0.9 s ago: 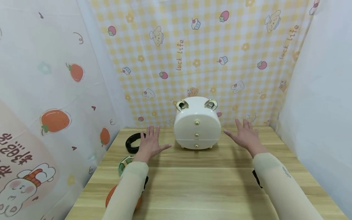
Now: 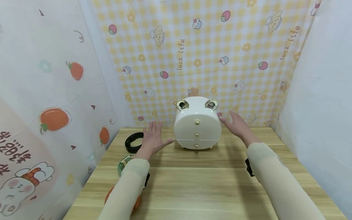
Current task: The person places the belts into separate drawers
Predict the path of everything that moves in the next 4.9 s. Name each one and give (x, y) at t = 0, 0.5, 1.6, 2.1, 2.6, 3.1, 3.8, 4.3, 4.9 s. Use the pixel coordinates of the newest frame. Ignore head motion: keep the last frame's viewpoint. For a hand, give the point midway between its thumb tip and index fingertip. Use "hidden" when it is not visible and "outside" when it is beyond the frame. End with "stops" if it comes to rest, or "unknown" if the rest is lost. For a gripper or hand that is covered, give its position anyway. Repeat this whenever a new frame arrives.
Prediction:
left hand: (165, 131) (170, 127) (187, 123) (191, 128) (196, 130) (195, 129) (195, 125) (196, 124) (198, 123)
right hand: (225, 114) (222, 107) (214, 105) (213, 110) stops

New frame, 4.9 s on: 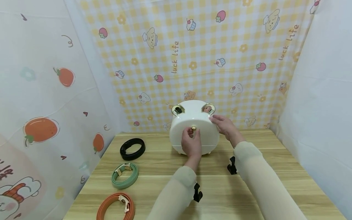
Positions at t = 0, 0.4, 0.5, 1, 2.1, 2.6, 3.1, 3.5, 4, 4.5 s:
white arched top drawer with gold knob: (194, 128) (193, 128) (193, 128) (194, 130) (194, 138) (194, 139) stops
left hand: (194, 129) (194, 128) (194, 128) (194, 131) (195, 141) (195, 144) (195, 145) (194, 145) (190, 146) (172, 148)

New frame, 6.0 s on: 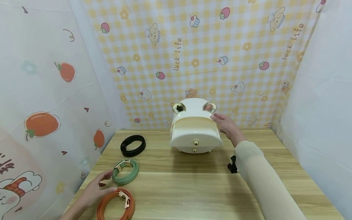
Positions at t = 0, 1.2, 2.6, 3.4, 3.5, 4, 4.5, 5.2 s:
orange coiled belt: (116, 205) (120, 204) (135, 192) (145, 189) (145, 189) (145, 188) (148, 181) (143, 164)
left hand: (112, 180) (111, 201) (120, 197) (136, 189) (137, 189) (139, 186) (141, 181) (136, 165)

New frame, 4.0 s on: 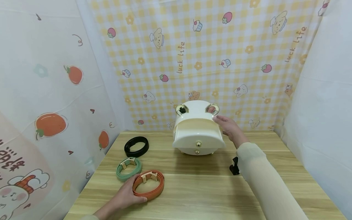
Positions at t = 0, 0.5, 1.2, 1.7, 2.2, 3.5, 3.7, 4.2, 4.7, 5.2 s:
orange coiled belt: (149, 186) (151, 179) (146, 163) (145, 149) (150, 138) (181, 123) (183, 124) (188, 126) (192, 127) (193, 128)
left hand: (142, 186) (144, 181) (139, 165) (138, 151) (143, 140) (174, 124) (177, 124) (181, 126) (186, 128) (187, 128)

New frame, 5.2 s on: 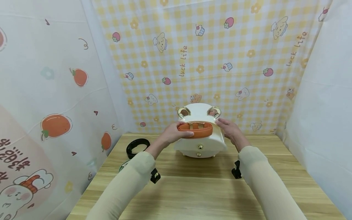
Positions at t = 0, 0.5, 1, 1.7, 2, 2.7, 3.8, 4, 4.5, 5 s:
left hand: (189, 130) (190, 128) (190, 130) (193, 131) (195, 130) (188, 124) (194, 137) (196, 142) (199, 148) (201, 149)

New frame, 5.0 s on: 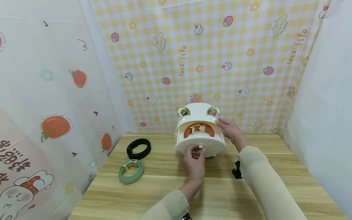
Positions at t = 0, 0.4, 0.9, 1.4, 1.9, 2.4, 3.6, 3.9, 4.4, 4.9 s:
white arched top drawer with gold knob: (201, 144) (200, 142) (199, 137) (198, 132) stops
left hand: (201, 149) (201, 145) (199, 140) (199, 134) (199, 132) (199, 131) (198, 143) (199, 144) (199, 144) (199, 149)

